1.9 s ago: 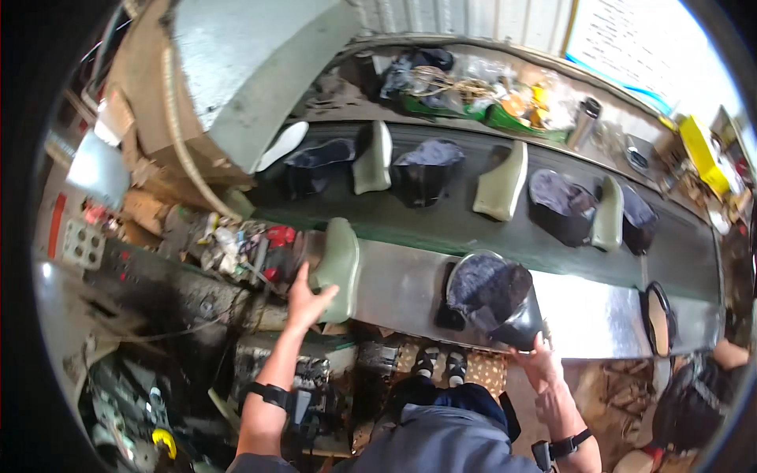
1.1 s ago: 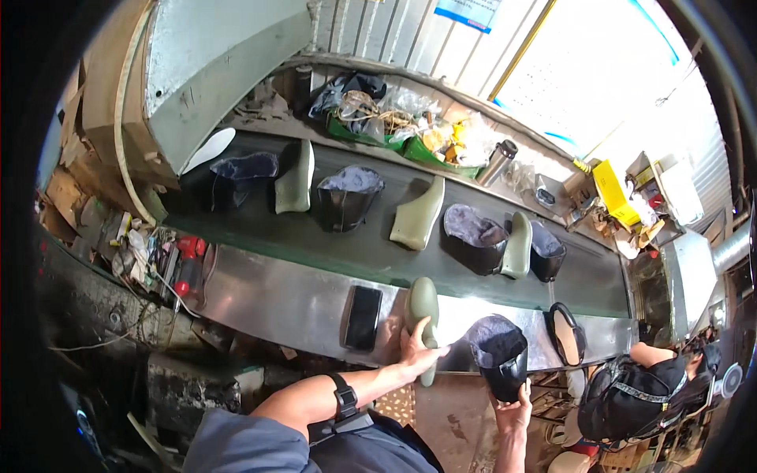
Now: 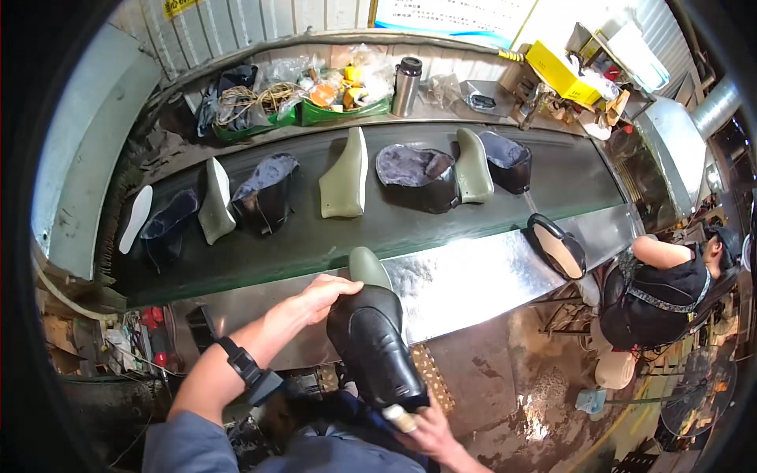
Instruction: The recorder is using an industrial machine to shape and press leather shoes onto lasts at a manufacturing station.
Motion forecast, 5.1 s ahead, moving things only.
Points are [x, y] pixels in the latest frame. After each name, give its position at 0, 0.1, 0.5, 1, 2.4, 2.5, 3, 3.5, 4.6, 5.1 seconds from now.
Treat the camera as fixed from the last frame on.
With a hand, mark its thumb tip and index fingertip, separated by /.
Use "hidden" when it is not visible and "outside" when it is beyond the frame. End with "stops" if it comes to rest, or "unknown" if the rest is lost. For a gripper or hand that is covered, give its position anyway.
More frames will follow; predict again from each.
black leather shoe upper: [374, 343] [377, 329] [389, 333] [373, 332] hidden hidden hidden hidden hidden hidden
green shoe last: [368, 268] [370, 262] [397, 381] [400, 385] outside outside outside outside hidden hidden
left hand: [364, 278]/[367, 289] [365, 272]/[362, 277] [343, 271]/[336, 277] [336, 292]/[329, 297] outside outside outside outside outside unknown
right hand: [398, 421]/[395, 412] [385, 413]/[381, 405] [387, 400]/[423, 350] [403, 405]/[401, 359] outside outside outside outside outside unknown

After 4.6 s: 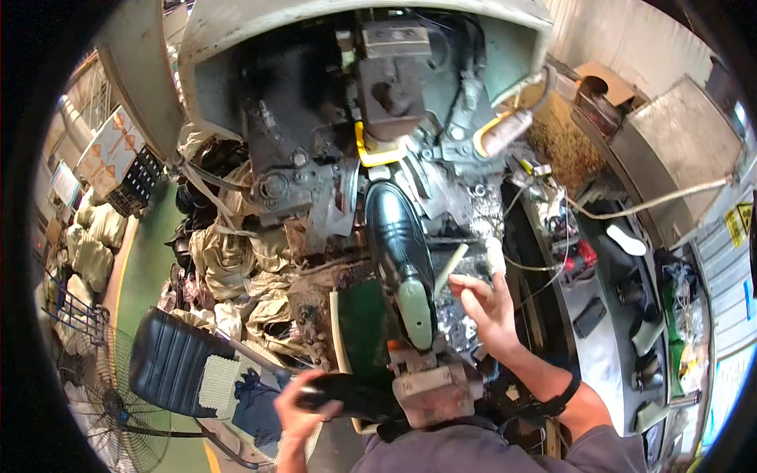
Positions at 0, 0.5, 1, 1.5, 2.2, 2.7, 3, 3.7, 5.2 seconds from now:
black leather shoe upper: outside outside outside outside outside outside outside outside [571, 452]
green shoe last: [628, 471] [628, 471] [628, 471] [628, 471] [628, 471] outside outside [570, 461] outside
black shoe on last: [349, 396] [434, 387] [582, 454] outside hidden hidden hidden hidden hidden
left hand: [336, 403]/[320, 373] [320, 309]/[346, 297] [583, 409]/[579, 402] [569, 435]/[576, 427] [573, 467]/[591, 456] [575, 467]/[594, 457] [583, 466]/[594, 453] [594, 468]/[599, 447] [604, 439]/[602, 423]
right hand: [463, 302]/[472, 271] [470, 461]/[521, 397] outside unknown

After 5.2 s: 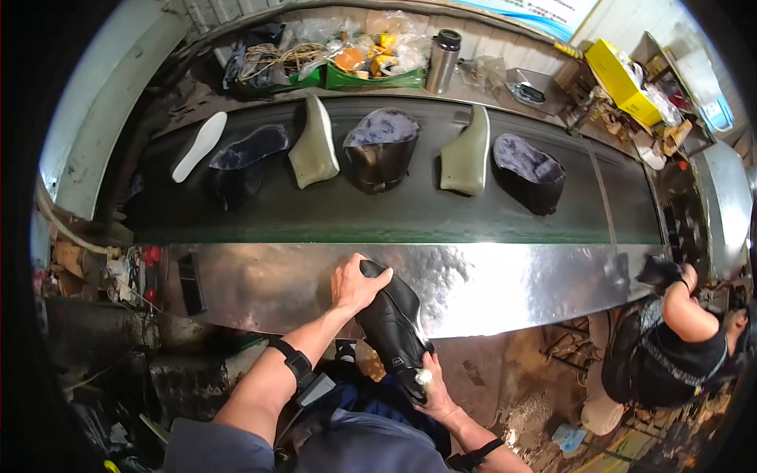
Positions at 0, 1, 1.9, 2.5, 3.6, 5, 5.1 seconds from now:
black leather shoe upper: hidden hidden hidden hidden outside [581, 291] [580, 282]
black leather shoe upper: [390, 322] [190, 450] [163, 470] [154, 458] [152, 448] hidden hidden
green shoe last: [416, 388] outside [187, 471] [180, 460] [205, 443] hidden hidden
left hand: [389, 274]/[364, 264] [140, 464]/outside outside outside/[164, 471] [234, 471]/[218, 464] [296, 365]/[286, 345] [298, 363]/[289, 344]
right hand: [407, 391]/[418, 358] [182, 442]/[170, 416] [156, 453]/[158, 450] [151, 449]/[147, 443] [153, 443]/[151, 427] [602, 303]/[599, 318] [608, 302]/[608, 326]

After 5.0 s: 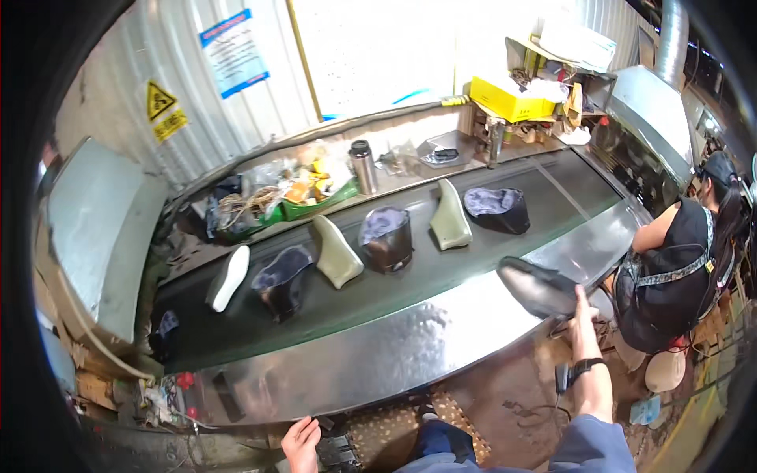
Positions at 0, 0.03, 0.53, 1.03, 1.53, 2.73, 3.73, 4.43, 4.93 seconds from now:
black leather shoe upper: [541, 289] [540, 282] [571, 261] [571, 261] [571, 261] [571, 261] hidden hidden hidden
green shoe last: [529, 290] [533, 283] [573, 264] [573, 264] [573, 264] [573, 264] hidden hidden hidden
black leather shoe upper: [496, 209] [496, 209] [496, 209] [490, 194] [492, 267] [379, 389] [341, 392] outside outside
green shoe last: [450, 218] [450, 218] [450, 218] [441, 208] [436, 290] [323, 349] [374, 422] outside outside
left hand: [312, 434]/[301, 421] [313, 433]/[303, 420] [317, 431]/[309, 421] [322, 418]/[316, 407] [398, 359]/[395, 346] [337, 350]/[347, 356] [310, 353]/[306, 361] outside unknown
right hand: [567, 286]/[577, 300] [576, 282]/[593, 301] [525, 217]/[528, 226] [438, 247]/[450, 218] [451, 339]/[455, 287] [419, 437]/[410, 417] [379, 435]/[373, 397] outside/[224, 465] outside

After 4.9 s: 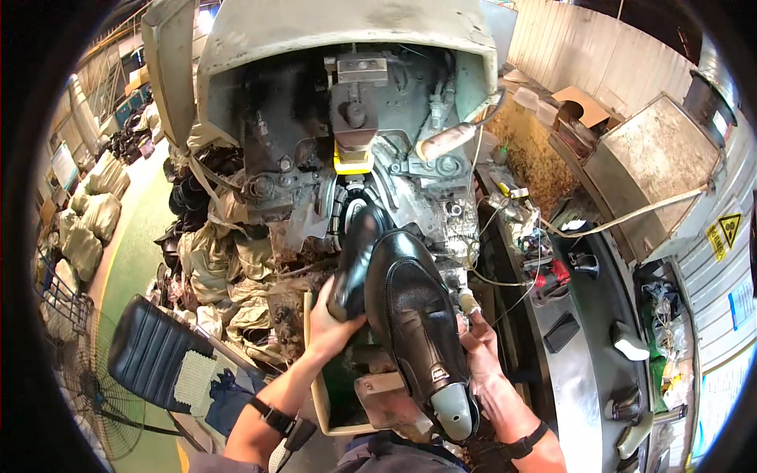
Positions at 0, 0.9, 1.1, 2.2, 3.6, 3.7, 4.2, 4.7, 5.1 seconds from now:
black leather shoe upper: [356, 263] hidden hidden [338, 382] outside outside hidden hidden hidden
black leather shoe upper: [414, 319] [370, 250] [370, 260] [377, 241] hidden hidden hidden hidden hidden
green shoe last: [452, 410] [394, 303] [392, 329] [407, 312] hidden hidden hidden hidden hidden
black leather shoe upper: [638, 452] [638, 452] [638, 452] [638, 452] [638, 452] [638, 452] [638, 452] [654, 470] [643, 472]
green shoe last: [634, 436] [634, 436] [634, 436] [634, 436] [634, 436] [634, 436] [634, 436] [634, 436] [643, 452]
left hand: [364, 315]/[335, 274] [336, 261]/[347, 266] [338, 268]/[353, 273] [346, 396]/[352, 367] [548, 446]/[551, 431] [540, 449]/[552, 438] [539, 433]/[546, 428] [516, 425]/[517, 415] [503, 418]/[506, 407]
right hand: [457, 320]/[458, 304] [397, 256]/[400, 254] [397, 261]/[401, 255] [449, 292]/[462, 269] outside outside outside [634, 464]/[643, 465] [607, 463]/[629, 459]

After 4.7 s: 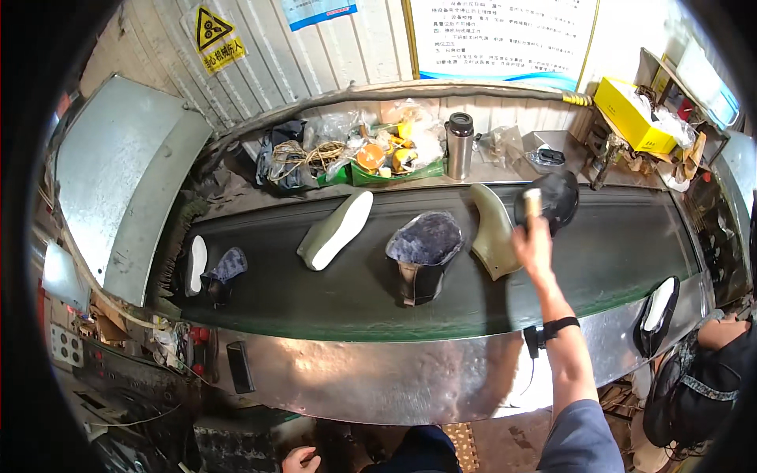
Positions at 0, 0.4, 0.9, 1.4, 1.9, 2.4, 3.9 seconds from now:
black leather shoe upper: [549, 202] [540, 222] [540, 321] [499, 396] [502, 384] [400, 392] [367, 442]
green shoe last: [493, 233] [487, 237] [474, 348] [406, 397] [401, 393] hidden outside
left hand: [319, 459]/[313, 448] [313, 461]/[307, 448] [379, 404]/[382, 376] [398, 399]/[417, 400] [400, 385]/[386, 364] [380, 341]/[376, 341] [322, 399]/[318, 402]
right hand: [514, 232]/[528, 212] [484, 285]/[499, 242] [467, 400]/[497, 344] [515, 447]/[541, 427] [533, 432]/[545, 407] [410, 462]/[408, 456] [391, 441]/[403, 410]

